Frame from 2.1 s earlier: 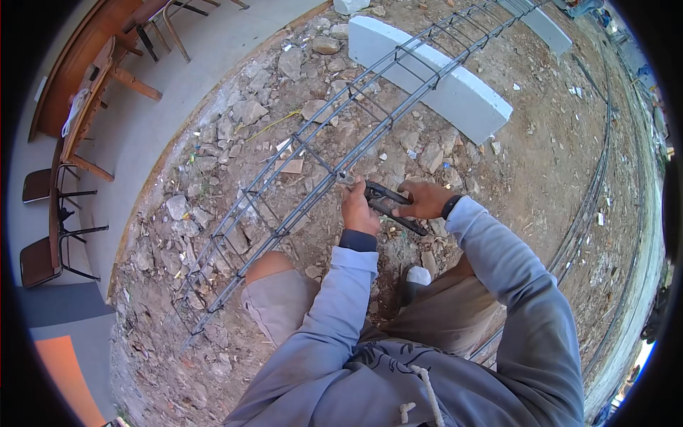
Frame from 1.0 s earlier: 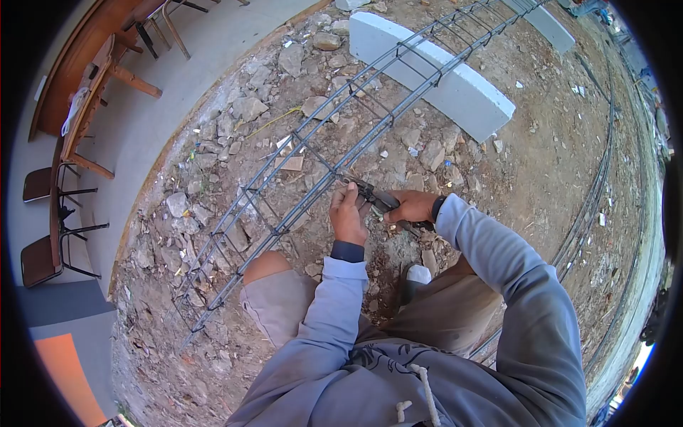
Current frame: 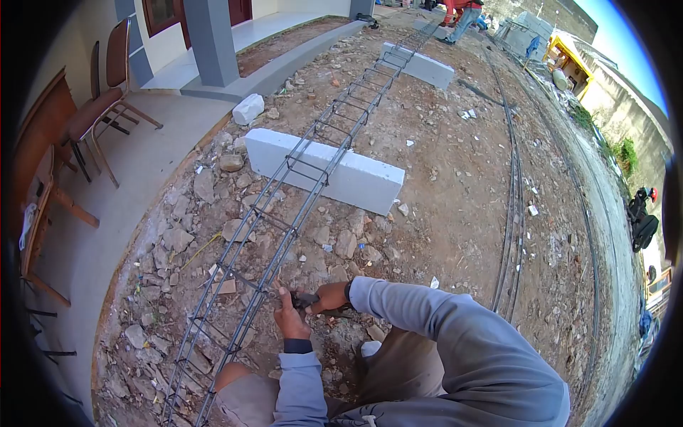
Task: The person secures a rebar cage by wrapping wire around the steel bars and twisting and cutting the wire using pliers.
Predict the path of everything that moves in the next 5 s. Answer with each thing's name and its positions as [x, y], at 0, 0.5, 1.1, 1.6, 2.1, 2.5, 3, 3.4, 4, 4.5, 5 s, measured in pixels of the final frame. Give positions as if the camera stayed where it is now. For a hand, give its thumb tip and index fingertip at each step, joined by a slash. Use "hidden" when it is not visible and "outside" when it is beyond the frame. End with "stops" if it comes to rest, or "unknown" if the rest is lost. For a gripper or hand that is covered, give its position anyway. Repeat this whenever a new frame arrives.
dark metal pliers: [306, 301] [297, 298] [367, 246] [357, 245] stops
thin tie wire: [280, 302] [286, 306] [292, 295] [305, 275] [314, 233] [295, 232] [292, 230] [295, 230] [296, 234] [288, 232] [290, 230]
left hand: [280, 290]/[292, 289] [275, 300]/[283, 296] [277, 286]/[286, 284] [291, 261]/[299, 260] [288, 228]/[283, 227] [287, 231]/[276, 220] [284, 225]/[286, 225] [289, 224]/[289, 228] [296, 236]/[290, 237] [292, 235]/[283, 233] [285, 230]/[287, 227]
right hand: [307, 312]/[321, 312] [310, 300]/[310, 296] [366, 251]/[370, 252] [313, 277]/[307, 270] [331, 235]/[324, 233] [302, 232]/[294, 231] [298, 229]/[298, 230] [297, 230]/[301, 233] [302, 235]/[298, 234] [293, 224]/[301, 229] [295, 226]/[298, 234]

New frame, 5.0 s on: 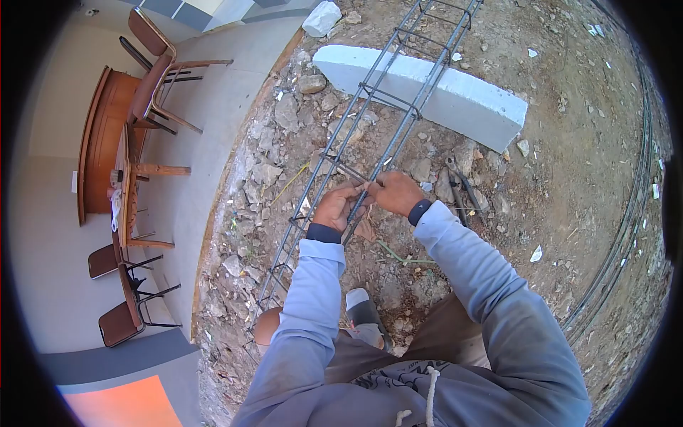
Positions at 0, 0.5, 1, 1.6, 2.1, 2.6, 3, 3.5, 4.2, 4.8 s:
thin tie wire: [366, 188] [364, 189] [366, 190] [370, 193] [372, 200] [326, 210] [363, 153] [334, 210] [339, 231] [339, 231]
left hand: [360, 188]/[364, 183] [360, 184]/[364, 179] [361, 179]/[368, 180] [355, 187]/[354, 181] [367, 197]/[365, 185] [373, 193]/[346, 173] [366, 189]/[346, 171] [367, 195]/[361, 179] [371, 196]/[365, 182] [363, 191]/[352, 174]
right hand: [371, 186]/[378, 191] [371, 186]/[378, 187] [372, 187]/[379, 188] [371, 190]/[380, 191] [378, 196]/[383, 194] [373, 213]/[380, 208] [363, 173]/[368, 168] [378, 205]/[382, 206] [456, 205]/[468, 194] [461, 195]/[467, 202]

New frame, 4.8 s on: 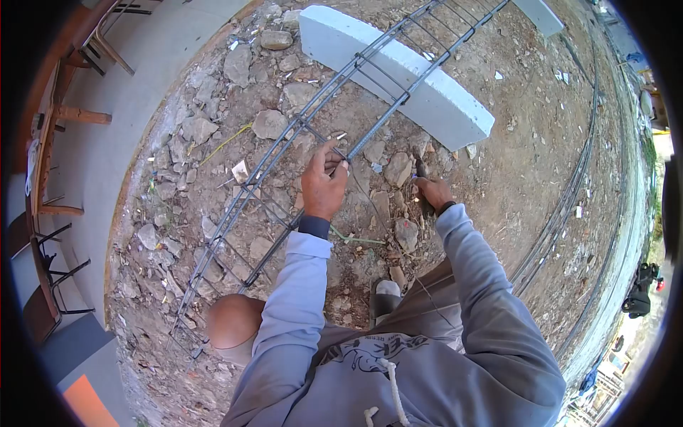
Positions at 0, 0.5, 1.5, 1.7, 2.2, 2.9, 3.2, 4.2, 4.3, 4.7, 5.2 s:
dark metal pliers: [423, 181] [403, 187] [389, 167] [389, 158] [385, 165] [392, 185] [387, 204] [396, 208] [394, 211] [402, 203] [399, 211]
thin tie wire: [379, 217] [362, 227] [353, 219] [353, 220] [352, 221] [383, 240] [380, 252] [422, 288] [414, 295] [335, 184] [336, 183]
left hand: [343, 164]/[334, 144] [345, 170]/[335, 169] [359, 170]/[363, 169] [359, 170]/[362, 166] [358, 170]/[362, 169] [352, 166]/[376, 163] [363, 163]/[371, 155] [364, 167]/[390, 159] [363, 168]/[385, 167] [374, 160]/[389, 174] [374, 166]/[389, 178]
right hand: [419, 183]/[421, 190] [421, 202]/[416, 206] [425, 195]/[409, 175] [424, 187]/[408, 169] [424, 187]/[408, 174] [403, 202]/[407, 194] [397, 209]/[397, 211] [405, 220]/[408, 236] [399, 229]/[414, 238] [415, 229]/[428, 210] [404, 226]/[413, 215]

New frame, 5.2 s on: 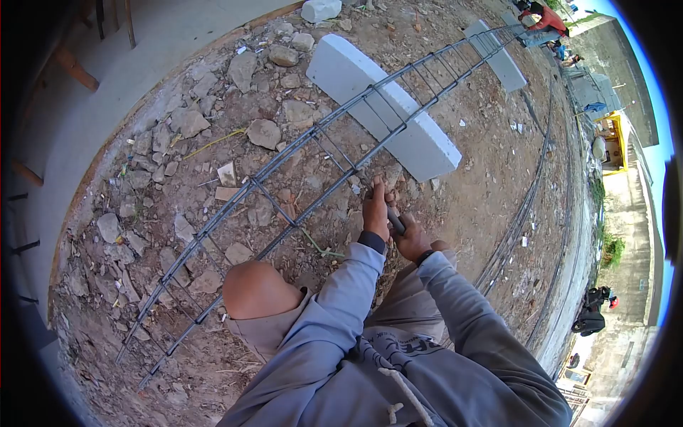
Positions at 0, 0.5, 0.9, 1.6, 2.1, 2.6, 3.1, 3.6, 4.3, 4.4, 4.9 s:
dark metal pliers: [393, 218] [393, 220] [402, 207] [394, 212] [393, 223] [383, 223] [381, 225] [375, 222] [368, 221] [371, 223] [375, 225]
left hand: [378, 177]/[386, 190] [379, 180]/[389, 187] [384, 173]/[391, 182] [373, 177]/[387, 183] [376, 174]/[386, 193] [373, 176]/[384, 188] [373, 179]/[376, 192] [366, 183]/[371, 193] [354, 184]/[353, 190] [363, 185]/[365, 192] [369, 179]/[370, 194]
right hand: [394, 233]/[400, 225] [398, 230]/[395, 241] [409, 226]/[419, 209] [395, 233]/[406, 221] [390, 233]/[399, 229] [382, 239]/[377, 252] [380, 241]/[390, 232] [376, 244]/[375, 252] [371, 246]/[361, 248] [373, 245]/[363, 248] [371, 239]/[371, 240]

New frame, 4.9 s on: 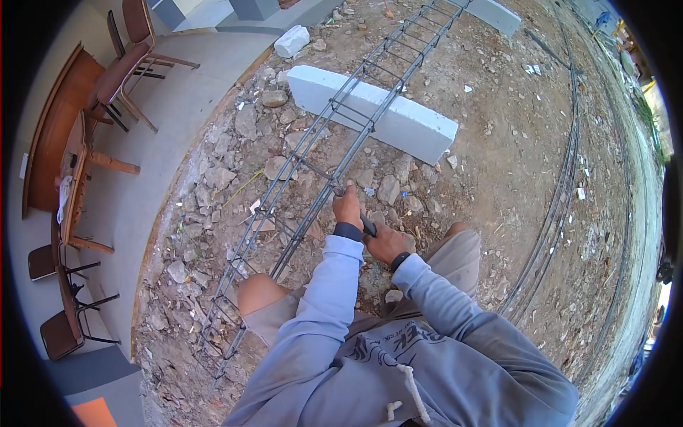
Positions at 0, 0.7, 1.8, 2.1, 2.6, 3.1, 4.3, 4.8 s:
dark metal pliers: [365, 222] [375, 207] [462, 185] [483, 185] [506, 134] [438, 80] [405, 52] [405, 52]
thin tie wire: [338, 189] [361, 189] [377, 145] [439, 110] [408, 119] [414, 113] [382, 125] [374, 126]
left hand: [347, 182]/[354, 195] [363, 177]/[367, 179] [370, 104]/[369, 108] [401, 73]/[402, 79] [391, 89]/[389, 92] [391, 85]/[389, 90] [354, 118]/[352, 122] [368, 121]/[363, 116]
right hand: [362, 235]/[369, 236] [386, 218]/[379, 219] [467, 197]/[461, 196] [482, 195]/[479, 196] [505, 140]/[503, 143] [438, 83]/[442, 75] [410, 136]/[406, 134] [384, 135]/[376, 130]

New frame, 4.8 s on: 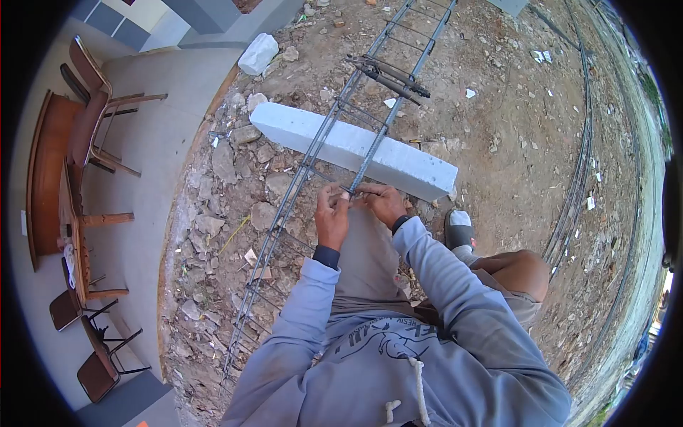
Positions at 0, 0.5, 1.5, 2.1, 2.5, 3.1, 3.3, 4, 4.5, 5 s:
left hand: [345, 195]/[339, 186] [339, 188]/[341, 181] [346, 193]/[347, 196] [351, 199]/[346, 196] [352, 201]/[349, 197] [342, 188]/[342, 188] [344, 190]/[343, 194] [342, 189]/[343, 194] [340, 183]/[344, 182] [339, 184]/[342, 183]
right hand: [367, 200]/[358, 191] [362, 196]/[356, 189] [360, 193]/[358, 193] [349, 187]/[359, 188] [348, 193]/[359, 193] stops

